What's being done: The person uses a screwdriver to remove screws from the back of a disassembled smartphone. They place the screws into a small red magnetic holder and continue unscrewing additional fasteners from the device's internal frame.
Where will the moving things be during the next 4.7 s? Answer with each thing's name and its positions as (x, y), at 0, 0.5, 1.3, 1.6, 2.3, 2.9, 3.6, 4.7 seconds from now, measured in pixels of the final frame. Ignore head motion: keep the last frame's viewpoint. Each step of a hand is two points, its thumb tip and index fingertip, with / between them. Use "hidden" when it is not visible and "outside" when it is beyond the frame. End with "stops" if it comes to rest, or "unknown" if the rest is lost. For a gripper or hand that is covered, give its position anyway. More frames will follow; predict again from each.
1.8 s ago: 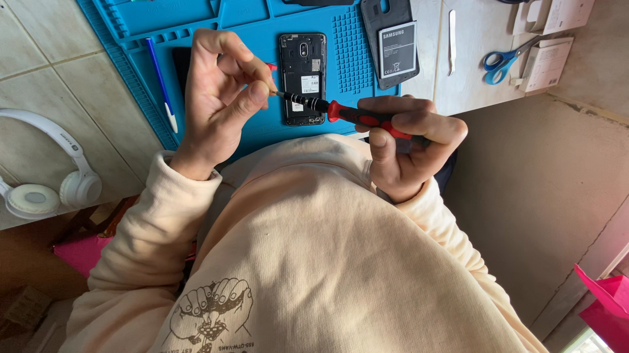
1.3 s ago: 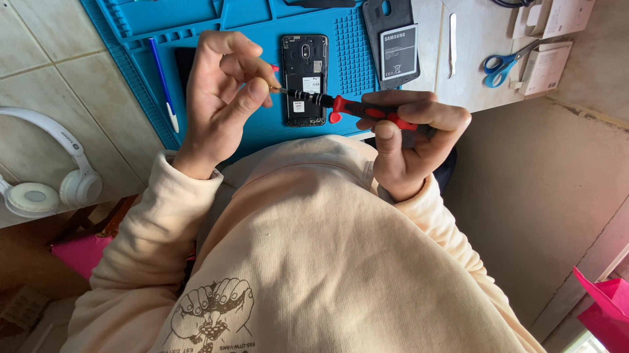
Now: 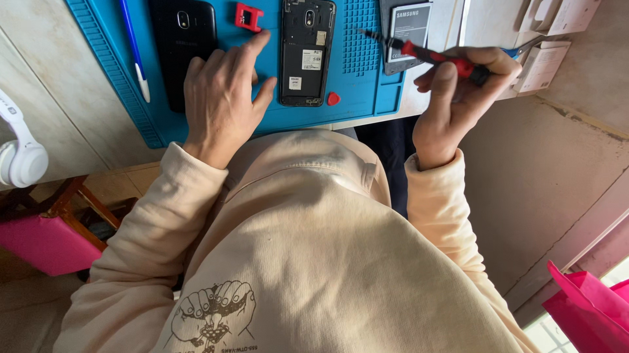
red and black screwdriver: (425, 55) (409, 51) (405, 58) (408, 61) (395, 56) (390, 54) (411, 44) (355, 54)
opened smartphone with exposed frame: (306, 53) (310, 53) (312, 54) (314, 49) (317, 42) stops
left hand: (270, 76)/(265, 34) (280, 80)/(282, 53) (283, 111)/(285, 51) (285, 104)/(285, 84) (296, 100)/(292, 80) (297, 99)/(293, 82) stops
right hand: (452, 65)/(464, 62) (422, 68)/(448, 63) (431, 68)/(468, 60) (434, 70)/(476, 64) (409, 70)/(448, 65) (403, 69)/(439, 64) (448, 57)/(461, 67) (389, 65)/(398, 66)

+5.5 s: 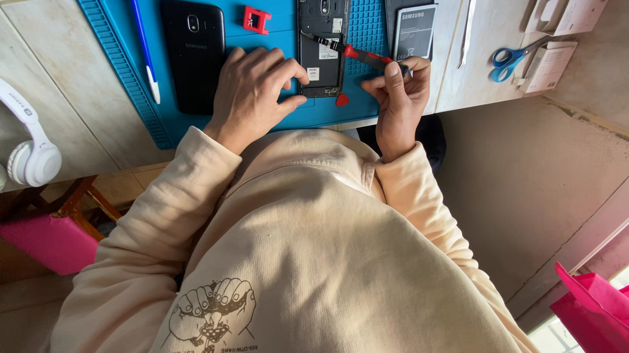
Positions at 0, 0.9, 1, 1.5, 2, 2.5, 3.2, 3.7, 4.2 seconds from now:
red and black screwdriver: (358, 55) (357, 54) (357, 55) (359, 58) (348, 69) stops
left hand: (306, 99)/(300, 81) (304, 99)/(300, 82) (305, 99)/(299, 83) (306, 100)/(300, 81) (324, 66)/(321, 77) (319, 72)/(318, 68) (299, 86)/(293, 62) stops
right hand: (392, 66)/(403, 68) (394, 66)/(403, 69) (393, 66)/(403, 69) (399, 65)/(404, 72) (386, 72)/(386, 86) (353, 88)/(359, 83) stops

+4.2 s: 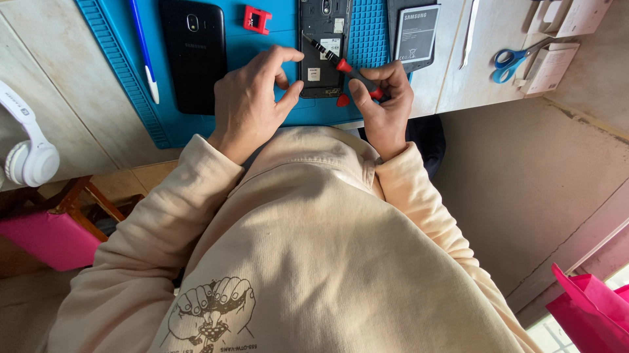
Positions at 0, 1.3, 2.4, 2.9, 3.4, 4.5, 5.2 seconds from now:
left hand: (300, 82)/(296, 59) (301, 81)/(296, 59) (298, 56)/(296, 34) (302, 54)/(302, 49) (300, 52)/(299, 47) (299, 73)/(296, 50) (301, 74)/(296, 48)
right hand: (354, 83)/(367, 81) (356, 82)/(366, 89) (363, 83)/(364, 92) (367, 83)/(364, 93) (365, 84)/(364, 92) (365, 79)/(367, 83) (362, 77)/(365, 81)

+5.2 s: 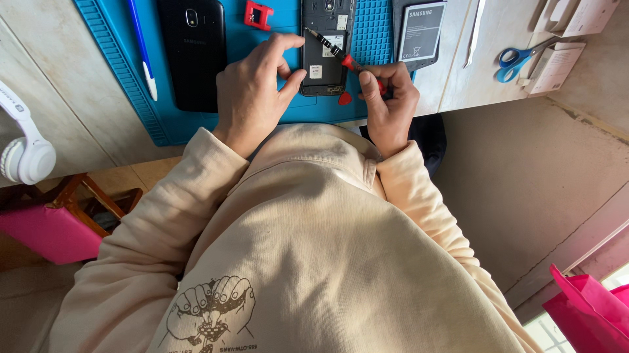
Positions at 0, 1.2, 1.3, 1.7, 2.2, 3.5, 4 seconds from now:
left hand: (303, 71)/(298, 45) (304, 69)/(296, 38) (304, 70)/(297, 39) (303, 70)/(297, 38) (304, 70)/(297, 39) (303, 71)/(307, 30) (303, 69)/(306, 30)

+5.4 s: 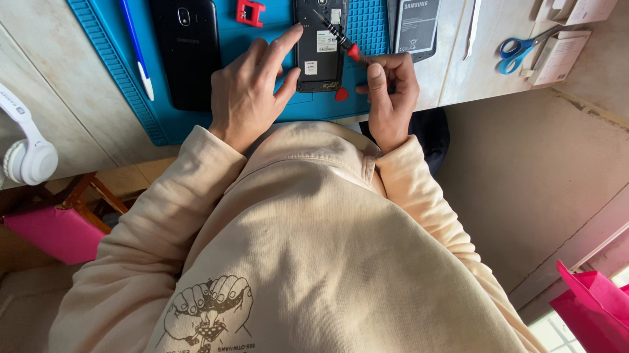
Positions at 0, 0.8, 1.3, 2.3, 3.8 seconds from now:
red and black screwdriver: (356, 55) (369, 41) (373, 9) (358, 5) (362, 25)
left hand: (296, 66)/(297, 31) (297, 66)/(293, 30) (296, 67)/(290, 25) (295, 67)/(292, 26) (306, 51)/(305, 34)
right hand: (376, 67)/(372, 68) (403, 48)/(404, 45) (402, 16)/(396, 4) outside (394, 33)/(404, 21)

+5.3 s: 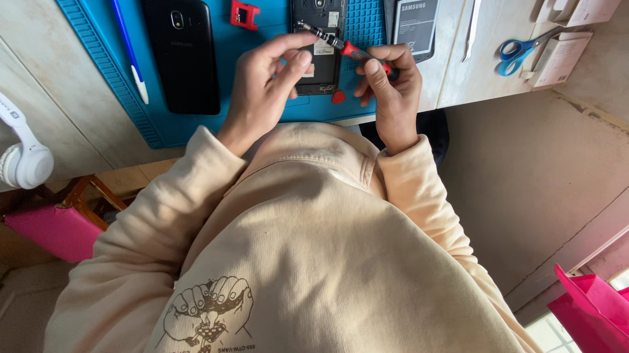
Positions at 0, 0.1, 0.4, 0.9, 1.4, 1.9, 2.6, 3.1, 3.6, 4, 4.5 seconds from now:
left hand: (307, 57)/(317, 41) (301, 59)/(308, 47) (290, 67)/(290, 49) (288, 68)/(288, 45) (289, 67)/(290, 39) (289, 70)/(291, 39) (285, 73)/(299, 32) stops

